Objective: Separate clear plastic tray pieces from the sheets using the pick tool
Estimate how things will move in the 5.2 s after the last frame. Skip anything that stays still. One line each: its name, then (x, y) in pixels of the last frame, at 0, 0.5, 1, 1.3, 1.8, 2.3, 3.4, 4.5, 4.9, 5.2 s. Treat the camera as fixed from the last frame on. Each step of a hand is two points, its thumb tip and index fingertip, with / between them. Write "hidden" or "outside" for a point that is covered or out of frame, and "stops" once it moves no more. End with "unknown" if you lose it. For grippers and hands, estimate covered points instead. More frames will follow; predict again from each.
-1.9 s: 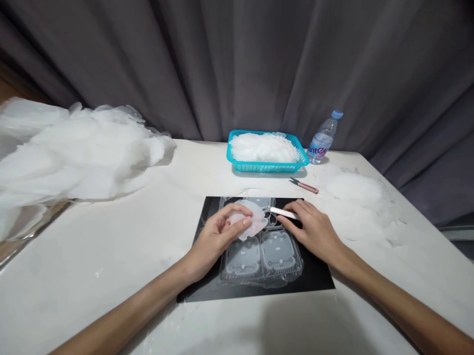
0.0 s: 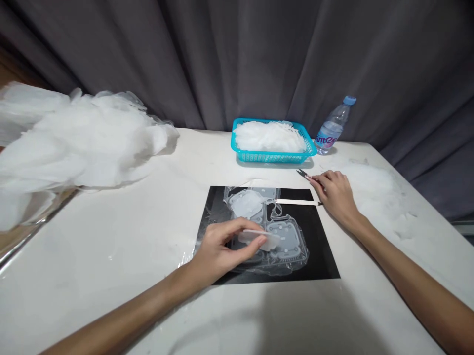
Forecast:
pink thread snips: (309, 178) (290, 205) (279, 224) (273, 224) (272, 225) (272, 226) (273, 229) (273, 228) (277, 222) (299, 192)
clear plastic tray piece: (260, 239) (254, 235) (256, 235) (251, 235) (250, 239) (250, 238) (250, 238) (254, 238) stops
right hand: (312, 180)/(311, 181) (300, 201)/(301, 215) (285, 225)/(278, 237) (281, 229)/(273, 235) (280, 231)/(267, 224) (281, 231)/(267, 226) (281, 232)/(267, 226) (281, 231)/(268, 229) (282, 225)/(272, 225) (304, 196)/(294, 194)

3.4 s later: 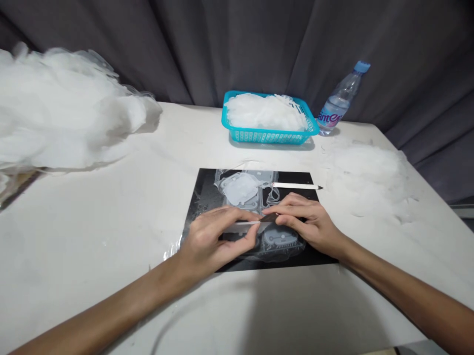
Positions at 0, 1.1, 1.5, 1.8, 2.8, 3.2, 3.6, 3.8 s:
pink thread snips: (267, 216) (268, 215) (273, 209) (297, 176) (309, 165) (304, 168) (306, 167) (302, 163)
clear plastic tray piece: (241, 227) (246, 226) (248, 224) (247, 224) (238, 218) (239, 94) hidden hidden
left hand: (255, 225)/(258, 224) (255, 227)/(258, 223) (256, 225)/(257, 223) (254, 225)/(256, 223) (244, 205)/(240, 204) (247, 71)/(232, 90) (235, 93)/(220, 103) (246, 195)/(232, 203)
right hand: (277, 219)/(261, 213) (276, 218)/(261, 216) (278, 211)/(266, 212) (302, 180)/(292, 178) (307, 168)/(307, 168) (303, 168)/(300, 169) (304, 167)/(302, 166) (294, 182)/(292, 179)

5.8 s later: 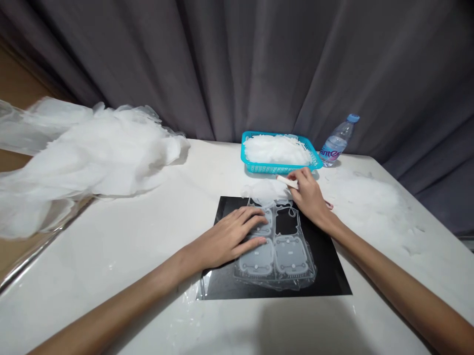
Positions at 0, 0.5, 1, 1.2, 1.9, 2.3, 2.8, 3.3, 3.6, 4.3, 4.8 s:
white flat pick tool: (287, 181) (302, 216) (296, 234) (296, 234) (292, 250) (295, 244) (297, 238) (296, 242) (301, 239) (304, 237) (293, 249)
left hand: (264, 243)/(269, 225) (265, 246)/(268, 216) (265, 246)/(263, 226) (265, 247)/(262, 222) (266, 248)/(262, 224) (265, 247)/(263, 221) (263, 247)/(264, 221) (265, 246)/(263, 223) (265, 247)/(264, 221) (265, 246)/(264, 219) (266, 245)/(267, 212)
right hand: (292, 182)/(287, 182) (273, 224)/(273, 231) (269, 236)/(269, 237) (269, 235)/(268, 238) (266, 241)/(261, 241) (271, 238)/(267, 241) (271, 237)/(269, 239) (270, 237)/(268, 239) (275, 236)/(273, 238) (277, 237)/(275, 239) (268, 238)/(261, 230)

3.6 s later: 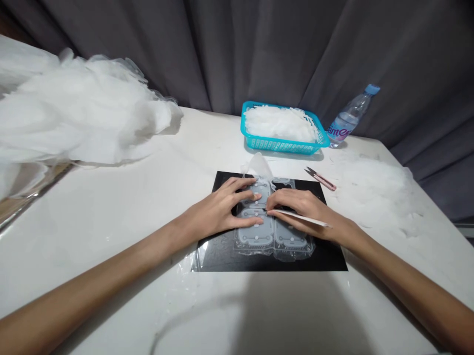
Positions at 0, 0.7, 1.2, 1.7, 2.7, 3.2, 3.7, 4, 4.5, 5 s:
white flat pick tool: (300, 217) (303, 215) (290, 227) (295, 195) (304, 211) (269, 203) (260, 171) (248, 196) (255, 188) (254, 177)
left hand: (261, 224)/(260, 199) (260, 224)/(261, 198) (262, 222)/(263, 190) (261, 223)/(265, 174) (256, 179)/(253, 207) (257, 203)/(252, 211) (257, 201)/(244, 203) (253, 201)/(247, 200) (252, 199)/(241, 213) (250, 207)/(245, 211)
right hand: (271, 214)/(269, 216) (274, 214)/(271, 216) (264, 216)/(256, 208) (265, 187)/(263, 195) (266, 204)/(257, 203) (252, 185)/(241, 178) (270, 161)/(256, 157) (247, 192)/(242, 194) (256, 190)/(255, 193) (246, 169)/(254, 176)

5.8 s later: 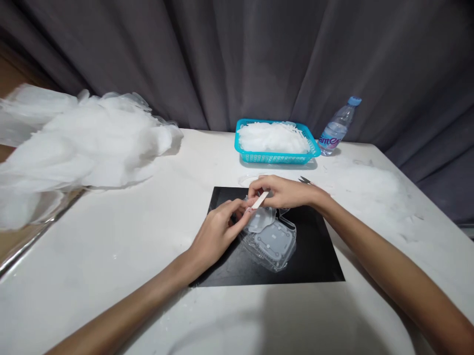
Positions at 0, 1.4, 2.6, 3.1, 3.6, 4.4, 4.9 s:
white flat pick tool: (260, 200) (260, 184) (267, 192) (266, 200) (261, 199) (261, 212) (262, 212)
clear plastic tray piece: (258, 217) (258, 217) (240, 215) (245, 221) (242, 222) (240, 222) (243, 228)
left hand: (251, 212)/(251, 213) (250, 218)/(242, 229) (252, 219)/(246, 206) (248, 208)/(246, 211) (242, 213)/(241, 214) (250, 215)/(247, 213) (252, 218)/(250, 221)
right hand: (251, 203)/(256, 207) (270, 184)/(263, 185) (248, 198)/(260, 208) (257, 208)/(255, 209) (265, 200)/(259, 199) (261, 215)/(257, 217) (263, 217)/(258, 216)

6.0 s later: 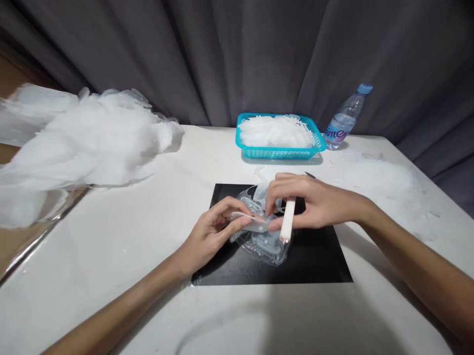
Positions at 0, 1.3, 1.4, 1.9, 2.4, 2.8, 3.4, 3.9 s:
white flat pick tool: (287, 220) (277, 211) (277, 211) (279, 205) (282, 204) (281, 208) (277, 209) (273, 228)
clear plastic tray piece: (250, 222) (255, 203) (255, 203) (257, 202) (257, 201) (250, 201) (252, 204) (245, 219)
clear plastic sheet of moulded trays: (265, 238) (261, 235) (263, 236) (259, 234) (258, 232) (252, 233) stops
left hand: (249, 219)/(249, 218) (255, 238)/(240, 225) (255, 239)/(248, 228) (258, 245)/(268, 221) (258, 241)/(263, 216) (236, 210)/(221, 203) (237, 221)/(227, 202) (239, 220)/(242, 222)
right hand: (269, 227)/(270, 218) (269, 193)/(271, 195) (269, 192)/(270, 194) (269, 190)/(269, 192) (269, 191)/(271, 191) (265, 196)/(270, 194) (268, 204)/(269, 203) (263, 213)/(266, 214)

